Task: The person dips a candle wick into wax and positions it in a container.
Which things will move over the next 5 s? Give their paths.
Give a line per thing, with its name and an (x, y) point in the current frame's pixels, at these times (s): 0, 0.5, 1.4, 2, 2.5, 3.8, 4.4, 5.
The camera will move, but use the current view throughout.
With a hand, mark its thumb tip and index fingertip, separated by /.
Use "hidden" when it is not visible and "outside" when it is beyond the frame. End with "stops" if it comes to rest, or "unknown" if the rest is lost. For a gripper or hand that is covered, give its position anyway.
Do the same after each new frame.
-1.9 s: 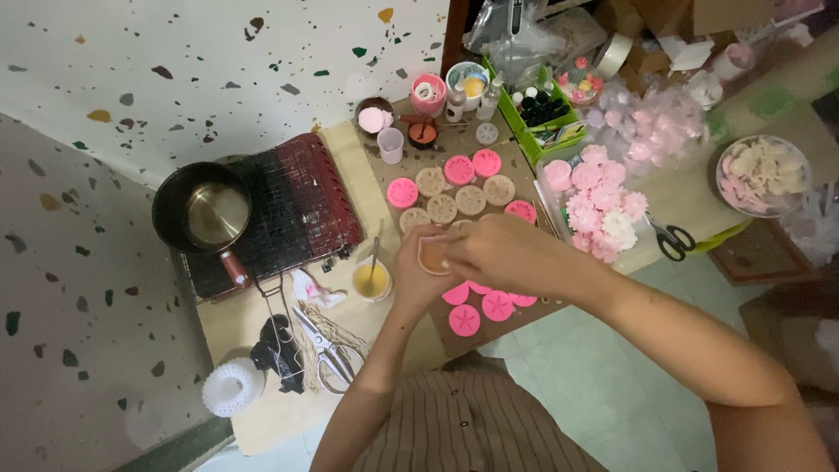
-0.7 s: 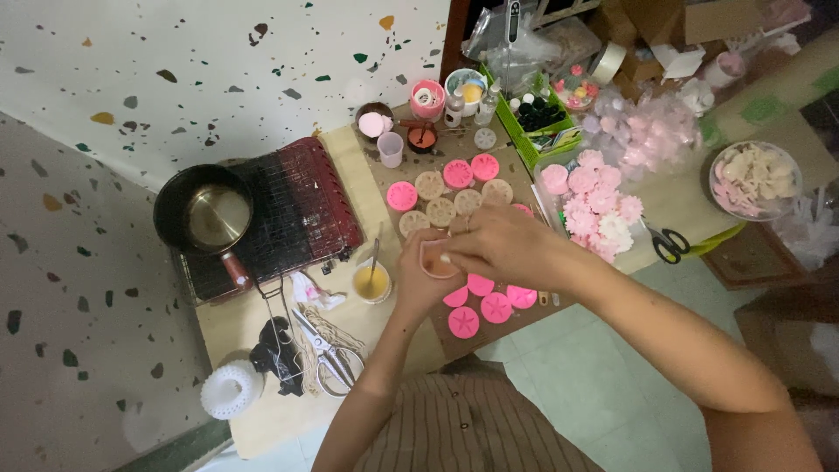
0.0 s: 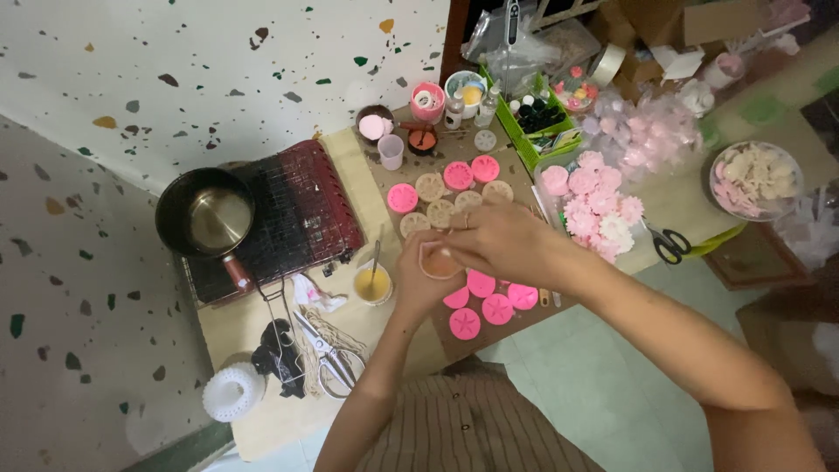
small clear plastic cup of orange wax: (439, 260) (438, 258) (437, 259) (438, 258) (435, 259) (443, 267) (448, 273) (450, 275)
left hand: (462, 264)/(442, 239) (464, 268)/(440, 237) (461, 269)/(443, 241) (464, 267)/(441, 236) (463, 268)/(439, 239) (478, 283)/(450, 246) (479, 284)/(453, 247) (483, 289)/(456, 253)
right hand: (453, 267)/(440, 254) (456, 253)/(450, 244) (454, 263)/(464, 255) (447, 259)/(445, 248) (453, 262)/(448, 249) (454, 262)/(452, 245) (464, 274)/(451, 256) (462, 285)/(448, 267)

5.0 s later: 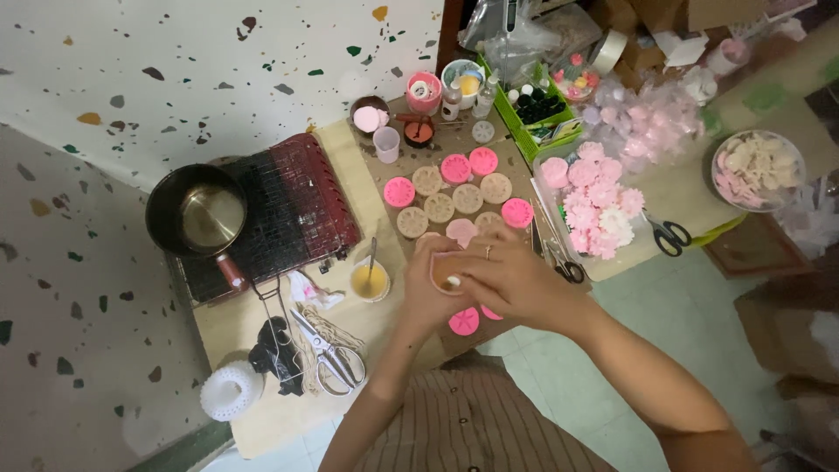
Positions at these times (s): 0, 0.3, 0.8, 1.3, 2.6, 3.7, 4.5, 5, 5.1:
small clear plastic cup of orange wax: (448, 273) (447, 272) (445, 271) (443, 272) (471, 300) (443, 288) (419, 301) (411, 306) (410, 308)
thin brown stirring stick: hidden hidden hidden hidden hidden (453, 289) (431, 288) (421, 288) (420, 290)
left hand: (481, 287)/(454, 250) (479, 285)/(453, 248) (476, 283)/(450, 248) (474, 286)/(446, 247) (500, 307)/(476, 277) (464, 295)/(441, 271) (423, 303)/(409, 290) (422, 310)/(400, 292) (431, 314)/(400, 293)
right hand: (460, 284)/(446, 266) (460, 283)/(444, 266) (458, 277)/(449, 262) (458, 279)/(449, 267) (481, 306)/(477, 292) (470, 288)/(465, 283) (426, 320)/(424, 310) (424, 318)/(424, 311) (421, 311)/(414, 302)

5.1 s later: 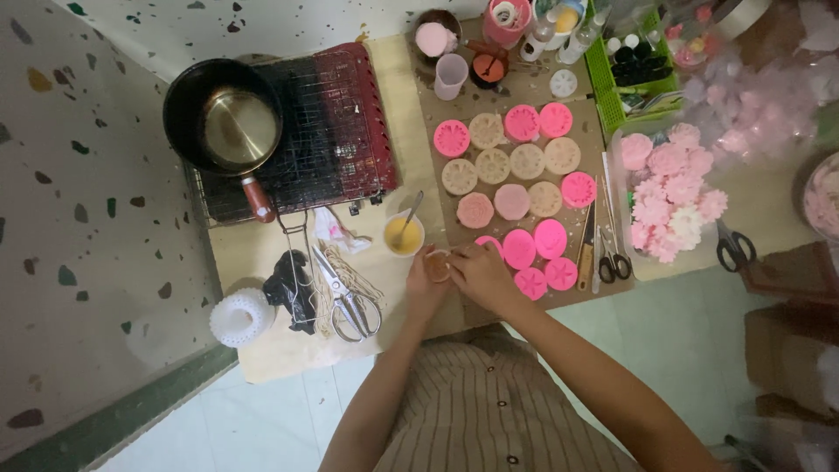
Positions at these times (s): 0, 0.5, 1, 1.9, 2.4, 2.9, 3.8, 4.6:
thin brown stirring stick: (453, 248) (449, 259) (451, 272) stops
metal spoon: (412, 212) (412, 212) (411, 220) (403, 235) hidden hidden hidden hidden
left hand: (456, 274)/(429, 245) (456, 275)/(432, 247) (455, 282)/(421, 243) (419, 260)/(386, 228) stops
right hand: (451, 273)/(445, 261) (457, 267)/(453, 258) (427, 201)/(437, 168) (408, 238)/(405, 230) (409, 242)/(406, 235) (412, 239)/(413, 234) (411, 237)/(409, 230) (401, 246)/(412, 237)

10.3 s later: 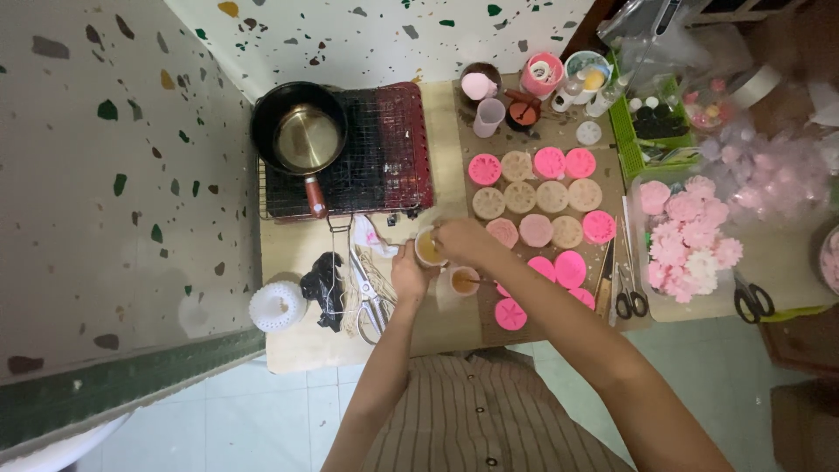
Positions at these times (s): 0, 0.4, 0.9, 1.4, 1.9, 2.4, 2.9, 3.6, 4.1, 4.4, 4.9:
metal spoon: hidden hidden hidden hidden hidden hidden (437, 240) (455, 237) stops
right hand: (438, 244)/(440, 241) (435, 240)/(432, 237) (436, 242)/(437, 238) (433, 247)/(433, 240) (435, 247)/(437, 244) (435, 256)/(437, 250) (452, 253)/(444, 240) (487, 271)/(476, 251) (479, 271)/(471, 251) stops

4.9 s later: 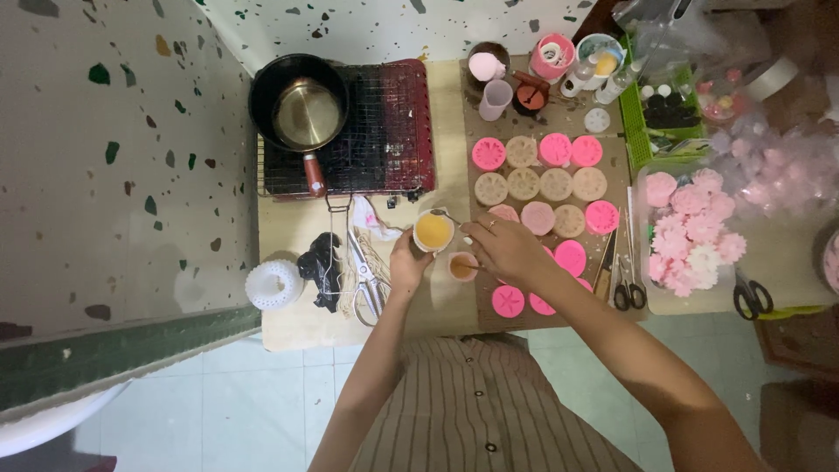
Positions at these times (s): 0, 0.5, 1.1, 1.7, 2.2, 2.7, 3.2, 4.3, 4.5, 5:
metal spoon: (451, 219) (433, 222) (429, 226) (425, 229) (427, 227) hidden hidden (431, 227) stops
right hand: (472, 249)/(465, 229) (454, 247)/(439, 233) (436, 241)/(438, 237) (432, 232)/(425, 226) (434, 228)/(429, 222) (434, 230)/(431, 223) (437, 228)/(438, 223) (438, 230)/(430, 222) (438, 230)/(437, 227) (437, 227)/(438, 225)

